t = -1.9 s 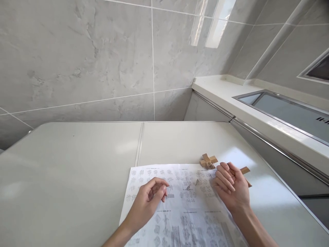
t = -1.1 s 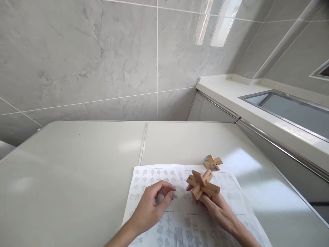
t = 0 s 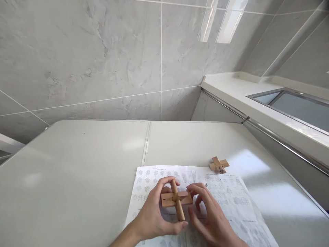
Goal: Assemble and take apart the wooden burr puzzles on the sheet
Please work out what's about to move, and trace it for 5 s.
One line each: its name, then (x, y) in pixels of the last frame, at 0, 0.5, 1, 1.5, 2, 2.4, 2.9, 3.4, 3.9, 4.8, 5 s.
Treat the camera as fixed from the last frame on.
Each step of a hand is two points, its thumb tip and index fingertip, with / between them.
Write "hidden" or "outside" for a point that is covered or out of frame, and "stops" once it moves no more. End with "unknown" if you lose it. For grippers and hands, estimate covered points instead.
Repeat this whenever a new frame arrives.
brown flat-slat wooden burr puzzle: (176, 199) (180, 205) (178, 209) (180, 207) (180, 211) (181, 212) (182, 212) (185, 217) (182, 210) (190, 193) (189, 193)
brown wooden slat with hooked notch: hidden hidden hidden hidden hidden hidden hidden hidden hidden (152, 180) (145, 181)
left hand: (186, 230)/(179, 182) (188, 240)/(178, 179) (189, 244)/(178, 183) (192, 239)/(180, 186) (190, 245)/(180, 188) outside/(181, 186) (193, 244)/(187, 211) (191, 230)/(188, 195) outside/(185, 187) (154, 191)/(157, 165) (145, 193)/(156, 166)
right hand: (191, 207)/(185, 191) (189, 206)/(183, 207) (192, 208)/(183, 211) (192, 207)/(183, 208) (192, 213)/(183, 213) (193, 216)/(193, 219) (197, 219)/(198, 216) (189, 211)/(187, 213) (188, 210)/(183, 210) (198, 190)/(196, 197) (198, 190)/(195, 195)

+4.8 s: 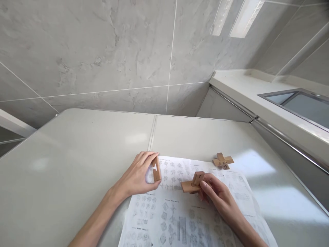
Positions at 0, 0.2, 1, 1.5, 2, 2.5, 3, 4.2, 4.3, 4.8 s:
brown flat-slat wooden burr puzzle: (193, 184) (193, 184) (183, 194) (184, 197) (184, 195) (175, 179) (175, 189) (157, 171) stops
brown wooden slat with hooked notch: (157, 169) (150, 169) (152, 165) stops
left hand: (158, 179)/(162, 156) (149, 181)/(161, 156) (187, 200)/(185, 195) (187, 201)/(182, 200) (187, 201)/(181, 200) (176, 184)/(180, 180) (183, 193)/(185, 180) (181, 199)/(184, 202) stops
right hand: (201, 181)/(198, 188) (201, 181)/(198, 186) (190, 194)/(188, 197) (189, 195)/(187, 199) (192, 195)/(188, 199) (195, 185)/(195, 175) (191, 195)/(184, 193) (195, 189)/(190, 192) (197, 184)/(194, 186) (213, 169)/(221, 160)

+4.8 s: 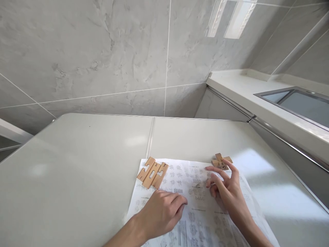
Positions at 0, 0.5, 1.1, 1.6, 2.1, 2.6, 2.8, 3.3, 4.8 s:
pale square-bar wooden burr puzzle: (222, 161) (218, 161) (185, 198) (187, 214) (187, 212) (182, 196) (182, 193) (184, 193) (177, 197)
left hand: (181, 204)/(185, 208) (181, 205)/(185, 209) (193, 224)/(185, 179) outside/(193, 202) outside/(189, 202) (195, 219)/(184, 186) (194, 218)/(184, 185) (195, 220)/(187, 185) (186, 205)/(186, 182)
right hand: (212, 171)/(220, 161) (211, 172)/(212, 164) (199, 205)/(197, 218) (189, 224)/(189, 228) (190, 211)/(187, 210) (185, 205)/(183, 194) (190, 193)/(188, 191) (194, 194)/(191, 189) (189, 215)/(182, 202)

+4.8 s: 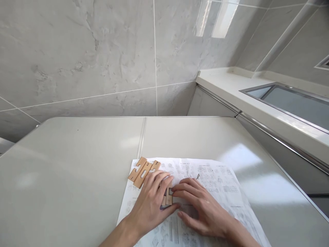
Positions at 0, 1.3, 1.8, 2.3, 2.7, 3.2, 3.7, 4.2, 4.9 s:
pale square-bar wooden burr puzzle: (168, 196) (149, 184) stops
left hand: (177, 202)/(176, 180) (122, 152)/(121, 149) (121, 154)/(123, 152) (121, 153)/(124, 151) (122, 152)/(124, 151) (122, 152)/(124, 150) (121, 152)/(124, 150) (122, 153)/(124, 152) (124, 152)/(125, 151)
right hand: (180, 212)/(172, 200) (184, 190)/(173, 181) (196, 175)/(191, 179) (197, 175)/(192, 179) (202, 173)/(198, 175) (200, 173)/(197, 176) (199, 175)/(196, 178) stops

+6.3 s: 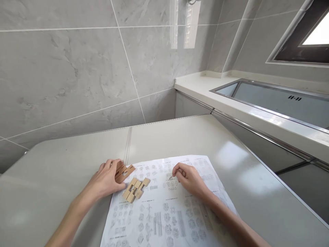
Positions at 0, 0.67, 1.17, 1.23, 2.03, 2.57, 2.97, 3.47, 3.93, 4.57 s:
brown flat-slat wooden burr puzzle: (124, 172) (120, 169) (124, 164) (124, 163) (127, 162) (124, 163) (155, 179) (171, 178) (169, 183) (167, 172)
left hand: (122, 181)/(123, 168) (113, 179)/(115, 169) unknown
right hand: (179, 175)/(175, 178) (179, 175)/(175, 178) (179, 175)/(175, 178) (179, 175)/(175, 178) (179, 175)/(175, 178) (179, 175)/(175, 178) (172, 176)/(170, 177) (175, 166)/(175, 168) (175, 168)/(181, 177) (176, 165)/(176, 168)

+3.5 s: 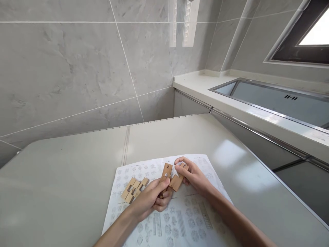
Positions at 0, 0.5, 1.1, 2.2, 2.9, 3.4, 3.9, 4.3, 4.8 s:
brown flat-slat wooden burr puzzle: (171, 178) (169, 182) (165, 172) (163, 170) (166, 171) (161, 171) (164, 171) (164, 172) (166, 173)
left hand: (171, 178)/(166, 191) (162, 172)/(174, 196) (163, 174)/(169, 175) (166, 182)/(163, 168) (169, 187)/(163, 165) (161, 178)/(161, 163) (162, 180)/(164, 164) (163, 181)/(164, 165) (167, 185)/(168, 165)
right hand: (175, 165)/(174, 167) (174, 167)/(180, 177) (175, 165)/(175, 167) (174, 167)/(176, 171) (175, 166)/(177, 170) (170, 172)/(169, 173) (170, 173)/(166, 175) (169, 173)/(169, 184) (168, 172)/(169, 186)

